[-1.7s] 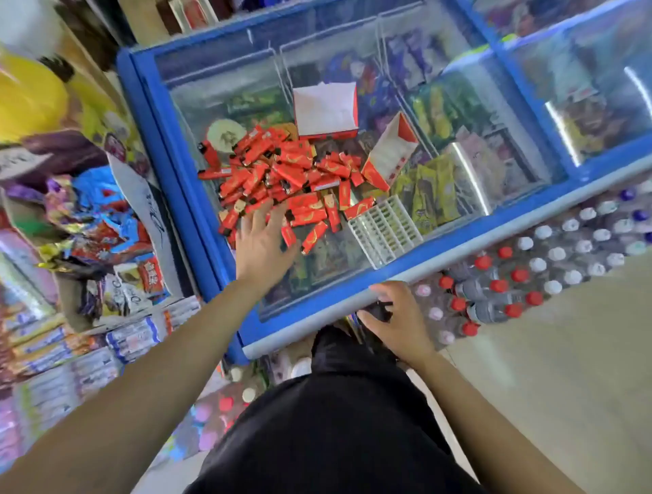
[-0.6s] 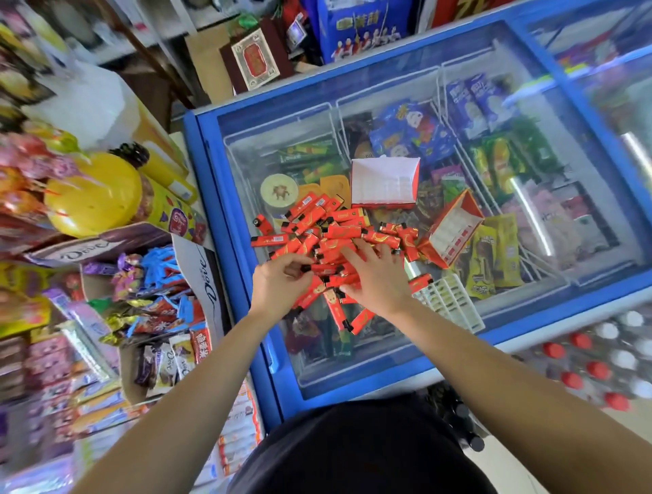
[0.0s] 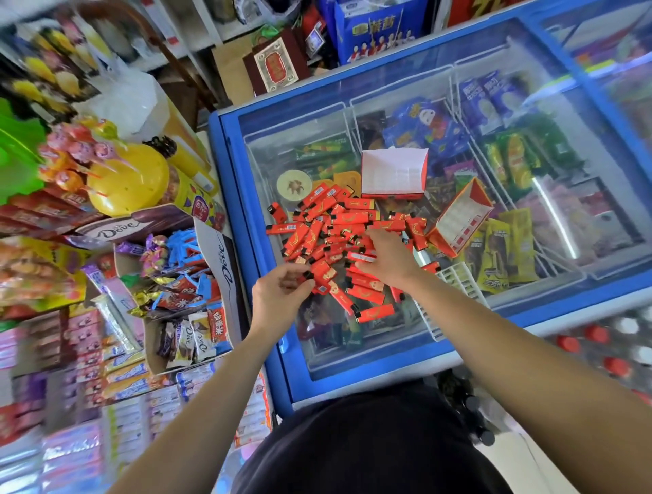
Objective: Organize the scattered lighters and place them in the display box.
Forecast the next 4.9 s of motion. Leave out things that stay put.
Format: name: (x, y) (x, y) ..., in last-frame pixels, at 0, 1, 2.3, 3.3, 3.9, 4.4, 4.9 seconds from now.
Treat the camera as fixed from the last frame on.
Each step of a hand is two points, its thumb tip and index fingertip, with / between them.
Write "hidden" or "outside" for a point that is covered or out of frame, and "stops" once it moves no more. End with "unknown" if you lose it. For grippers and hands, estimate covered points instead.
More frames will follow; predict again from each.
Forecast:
red and white slotted display box: (461, 218) (461, 218) (461, 218) (461, 218) (459, 216) (357, 297) (334, 363)
bunch of red lighters: (377, 251) (485, 257) (508, 292) (501, 296) (534, 286) (463, 297) (410, 325)
red lighter: (309, 276) (393, 252) (465, 257) (461, 263) hidden hidden hidden
left hand: (312, 281)/(309, 270) (391, 260)/(388, 249) (459, 260)/(464, 248) (467, 265)/(473, 259) (425, 204)/(429, 204) (317, 287)/(322, 285) (300, 357)/(303, 350)
right hand: (356, 264)/(363, 239) (461, 262)/(467, 259) (488, 291)/(497, 292) (480, 298)/(488, 296) (509, 284)/(512, 288) (438, 302)/(448, 306) (390, 336)/(399, 332)

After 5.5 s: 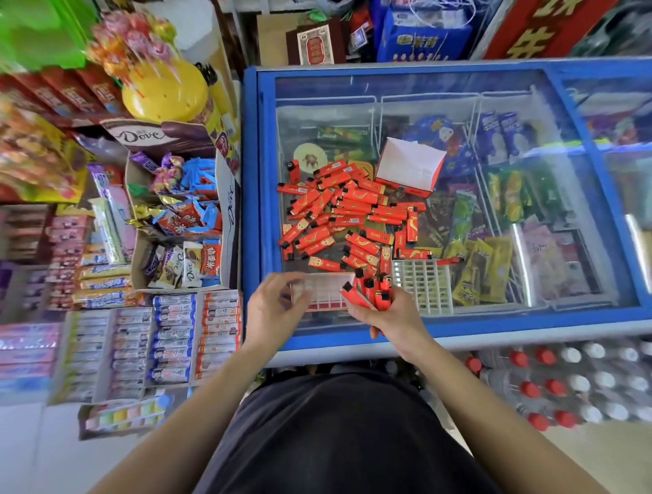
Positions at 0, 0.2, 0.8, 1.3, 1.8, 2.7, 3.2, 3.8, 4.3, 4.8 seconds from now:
red and white slotted display box: (324, 292) (313, 284) stops
bunch of red lighters: (369, 292) (349, 300) (355, 295) (350, 290) (341, 302) (343, 291) (343, 290) (344, 290) (341, 288) (346, 285)
red lighter: hidden (335, 309) (293, 280) (299, 269) stops
red lighter: hidden hidden hidden hidden (315, 302) (298, 296) (307, 295) (298, 270) (300, 268) (298, 273)
left hand: (306, 292)/(305, 278) (322, 307)/(326, 297) (292, 285)/(293, 274) (295, 275)/(297, 264) (306, 297)/(315, 275) (291, 291)/(294, 282) (290, 300)/(297, 282) (296, 280)/(294, 273) (298, 274)/(299, 268) (297, 289)/(295, 278)
right hand: (348, 311)/(360, 304) (328, 323)/(338, 307) (340, 305)/(344, 304) (336, 297)/(338, 293) (326, 305)/(326, 294) (321, 302)/(333, 291) (322, 290)/(328, 290) (325, 292)/(332, 284) (329, 289)/(330, 284) (333, 290)/(336, 280)

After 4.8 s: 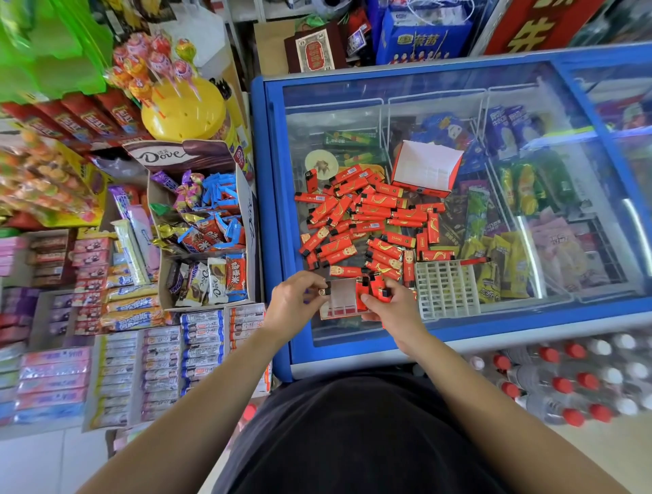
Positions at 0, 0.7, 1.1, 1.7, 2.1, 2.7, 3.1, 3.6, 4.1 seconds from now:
bunch of red lighters: (375, 291) (370, 300) (373, 304) (371, 303) (361, 306) hidden hidden hidden hidden
red lighter: (322, 291) (323, 305) (324, 295) hidden hidden hidden (322, 298) stops
red lighter: hidden hidden hidden (349, 305) (330, 311) (325, 307) stops
red lighter: hidden hidden hidden hidden hidden (355, 302) (345, 284) (334, 282) (335, 282)
left hand: (325, 298)/(323, 288) (317, 308)/(318, 298) (321, 304)/(323, 296) (344, 308)/(349, 294) (328, 308)/(327, 300) (322, 313)/(323, 302) (324, 310)/(323, 308) (324, 307)/(317, 289) (309, 286)/(311, 281)
right hand: (362, 297)/(364, 287) (353, 294)/(349, 295) (358, 294)/(352, 291) (340, 317)/(349, 308) (340, 317)/(339, 301) (352, 303)/(351, 288) (352, 290)/(349, 279) (345, 290)/(344, 284) (381, 279)/(383, 261)

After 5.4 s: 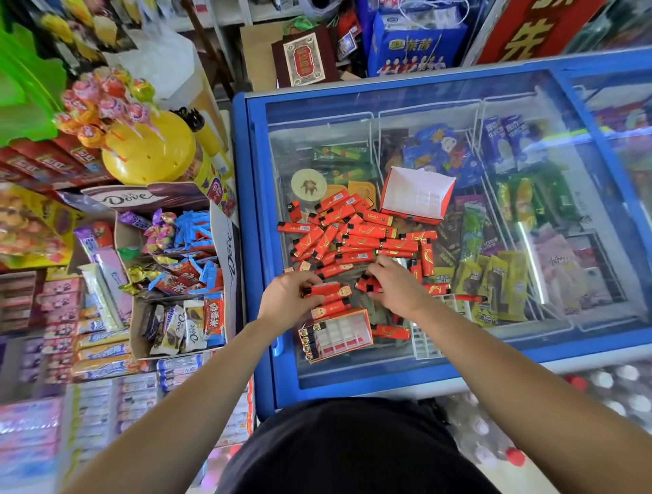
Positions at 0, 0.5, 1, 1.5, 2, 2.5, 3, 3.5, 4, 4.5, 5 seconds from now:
red and white slotted display box: (338, 335) (338, 335) (338, 335) (338, 335) (338, 335) (337, 340) (346, 336) (348, 334) (347, 333) (348, 333) (357, 332)
small bunch of red lighters: (371, 284) (398, 274) (376, 346) (361, 350) (366, 348) (390, 349) (488, 325) (494, 311) (501, 315) (496, 308) (481, 327)
red lighter: (322, 289) (317, 306) (315, 371) (308, 367) (305, 365) hidden hidden hidden hidden hidden hidden
left hand: (325, 296)/(320, 285) (307, 309)/(308, 293) (306, 373)/(306, 360) (309, 370)/(311, 361) (305, 366)/(304, 369) (311, 367)/(306, 324) (328, 362)/(323, 321) (326, 361)/(322, 322) (325, 360)/(321, 320) (324, 361)/(321, 320) (336, 358)/(333, 319)
right hand: (372, 297)/(368, 274) (378, 270)/(386, 263) (368, 341)/(366, 342) (353, 354)/(351, 341) (351, 354)/(351, 345) (384, 350)/(384, 342) (481, 326)/(481, 321) (484, 313)/(488, 307) (498, 303)/(500, 306) (484, 307)/(488, 303) (464, 329)/(461, 311)

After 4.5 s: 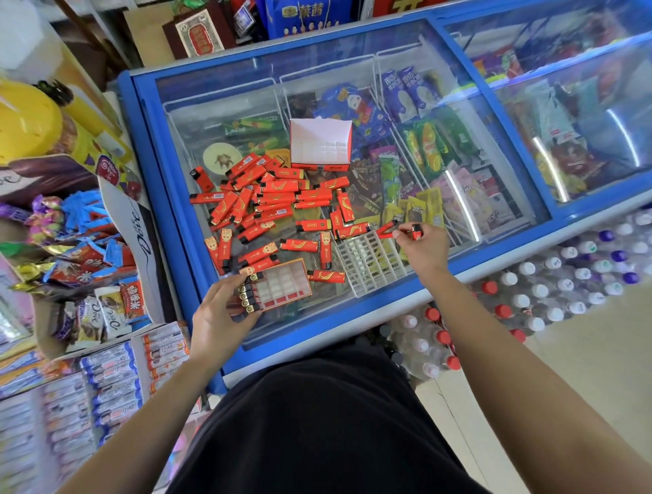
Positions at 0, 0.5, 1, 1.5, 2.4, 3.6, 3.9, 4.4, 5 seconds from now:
small bunch of red lighters: (405, 231) (389, 246) (318, 276) (273, 284) hidden hidden hidden hidden hidden
handful of red lighters: hidden hidden hidden hidden hidden (286, 198) (285, 192) (294, 229) (316, 266)
red lighter: hidden hidden hidden hidden hidden (224, 213) (216, 216) (245, 225) (262, 260)
left hand: (258, 315)/(246, 276) (268, 309)/(256, 272) (269, 310)/(256, 273) (271, 309)/(256, 272) (229, 256)/(232, 251) (229, 227)/(226, 214) (224, 225)/(226, 226) (253, 237)/(255, 240) (258, 275)/(266, 246)
right hand: (396, 233)/(399, 229) (376, 252)/(371, 237) (303, 281)/(305, 273) (279, 280)/(278, 280) (310, 287)/(301, 263) (285, 221)/(281, 200) (277, 202)/(283, 193) (266, 203)/(277, 203) (300, 253)/(305, 257)

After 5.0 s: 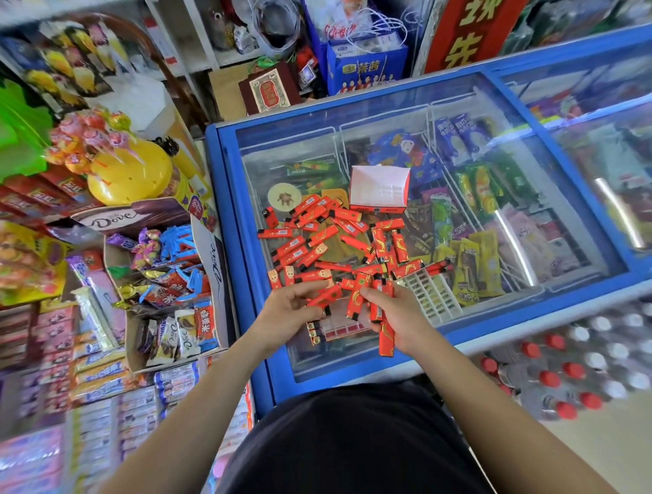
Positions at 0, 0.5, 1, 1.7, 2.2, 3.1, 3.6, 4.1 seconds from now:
handful of red lighters: (375, 306) (381, 321) (383, 328) (385, 332) (379, 334) (380, 349) (374, 345) (389, 354)
red lighter: (325, 296) (325, 322) (320, 322) (326, 314) hidden hidden hidden hidden
red lighter: hidden hidden hidden hidden (359, 329) (323, 327) hidden hidden
red lighter: hidden hidden hidden hidden hidden hidden (357, 335) (331, 333)
left hand: (321, 311)/(330, 284) (323, 328)/(320, 309) (315, 325)/(319, 303) (334, 325)/(317, 326) (357, 365)/(358, 327) (328, 335)/(324, 325) (346, 336)/(357, 311) (319, 338)/(320, 325)
right hand: (360, 292)/(364, 297) (365, 315)/(385, 323) (370, 330)/(393, 336) (373, 332)/(393, 342) (361, 322)/(372, 331) (354, 328)/(360, 334) (347, 351)/(356, 343) (362, 327)/(369, 341)

